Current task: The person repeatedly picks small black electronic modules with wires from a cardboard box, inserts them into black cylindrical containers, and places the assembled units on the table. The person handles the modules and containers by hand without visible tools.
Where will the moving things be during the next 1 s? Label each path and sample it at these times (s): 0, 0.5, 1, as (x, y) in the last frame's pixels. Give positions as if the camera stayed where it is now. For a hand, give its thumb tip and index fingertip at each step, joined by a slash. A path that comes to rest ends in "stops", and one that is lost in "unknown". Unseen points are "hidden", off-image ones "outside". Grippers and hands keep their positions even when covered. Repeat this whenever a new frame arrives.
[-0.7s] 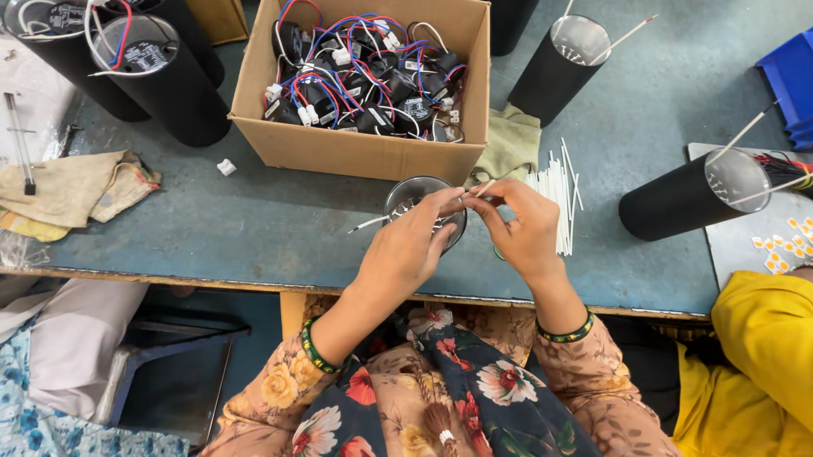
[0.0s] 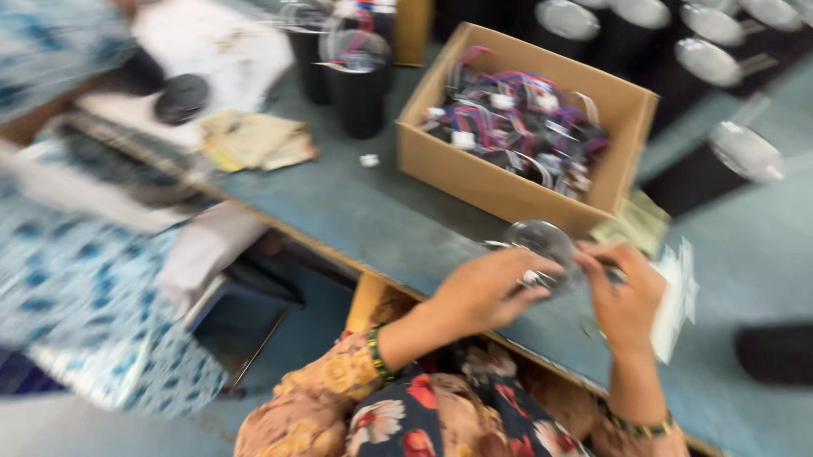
thin white wire sleeve: (689, 268) (754, 273) hidden
right hand: (579, 253)/(587, 252) (772, 279)/(765, 279) (686, 313)/(707, 297)

